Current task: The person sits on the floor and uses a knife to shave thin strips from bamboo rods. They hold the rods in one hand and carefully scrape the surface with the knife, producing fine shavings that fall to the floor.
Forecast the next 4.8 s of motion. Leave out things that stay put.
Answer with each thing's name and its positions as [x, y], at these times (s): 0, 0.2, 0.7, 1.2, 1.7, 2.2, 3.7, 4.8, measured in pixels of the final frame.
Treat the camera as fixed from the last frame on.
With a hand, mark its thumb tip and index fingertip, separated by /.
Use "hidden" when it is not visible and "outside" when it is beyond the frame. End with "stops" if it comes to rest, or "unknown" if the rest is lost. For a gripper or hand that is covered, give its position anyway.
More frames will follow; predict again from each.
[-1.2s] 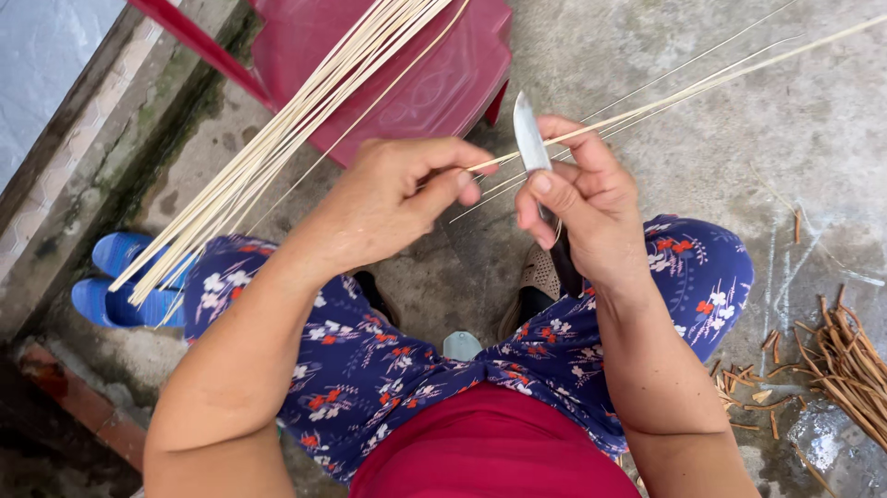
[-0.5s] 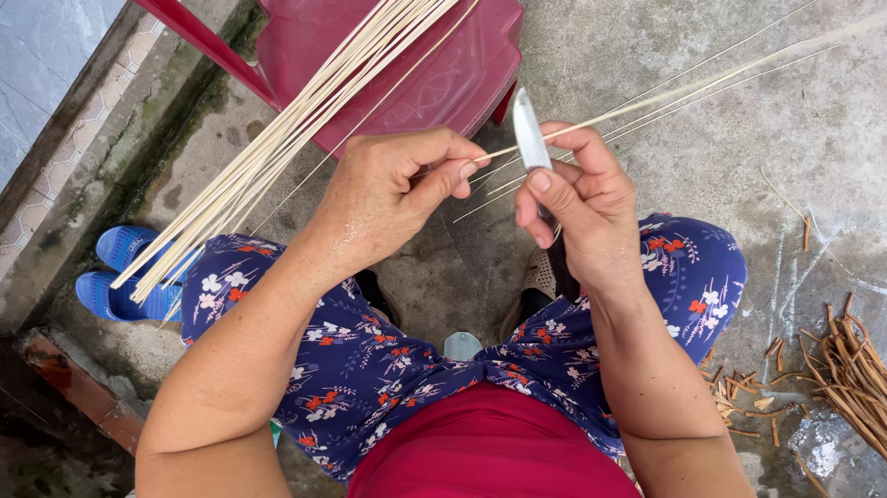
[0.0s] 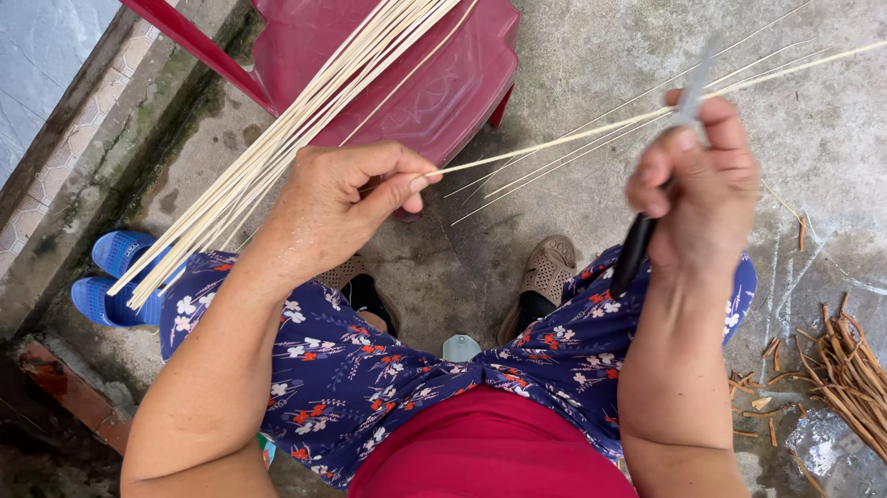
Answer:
small knife with black handle: [668, 163] [671, 171] [538, 199] [555, 190] [589, 184] [627, 178] [649, 181] [649, 191]
thin pale bamboo strip: [651, 115] [623, 118] [597, 144] [691, 90] [735, 89] [837, 91] [730, 113] [657, 194]
left hand: [419, 177]/[435, 169] [426, 183]/[437, 177] [454, 169]/[455, 169] [435, 190]/[435, 189] [417, 202]/[422, 167] [401, 179]/[416, 168] [524, 157]/[532, 153] [470, 31]/[482, 38]
right hand: [682, 123]/[678, 114] [675, 140]/[680, 89] [529, 178]/[527, 133] [549, 169]/[545, 140] [587, 164]/[591, 130] [634, 155]/[632, 121] [671, 144]/[655, 121] [659, 155]/[645, 136]

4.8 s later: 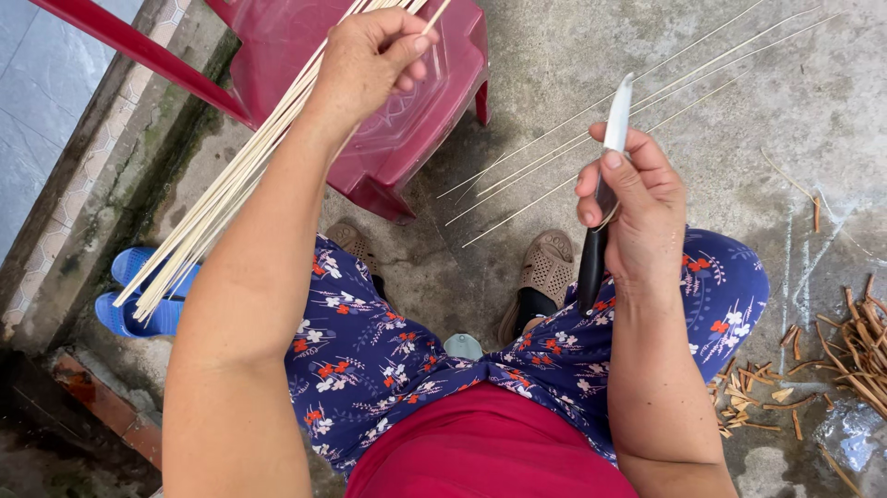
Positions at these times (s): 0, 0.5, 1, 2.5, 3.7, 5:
small knife with black handle: [606, 187] [586, 179] [662, 113] [552, 146] [572, 122] [509, 179]
thin pale bamboo strip: [430, 25] [556, 127] [481, 84] [440, 119] [472, 103] [480, 145]
left hand: [422, 40]/[435, 46] [507, 149]/[528, 127] [336, 128]/[348, 113] [383, 155]/[404, 133] [367, 153]/[368, 120] [447, 184]/[456, 153]
right hand: [611, 150]/[598, 132] [584, 147]/[586, 96] [675, 67]/[683, 20] [545, 115]/[536, 74] [567, 91]/[562, 55] [509, 156]/[501, 130]

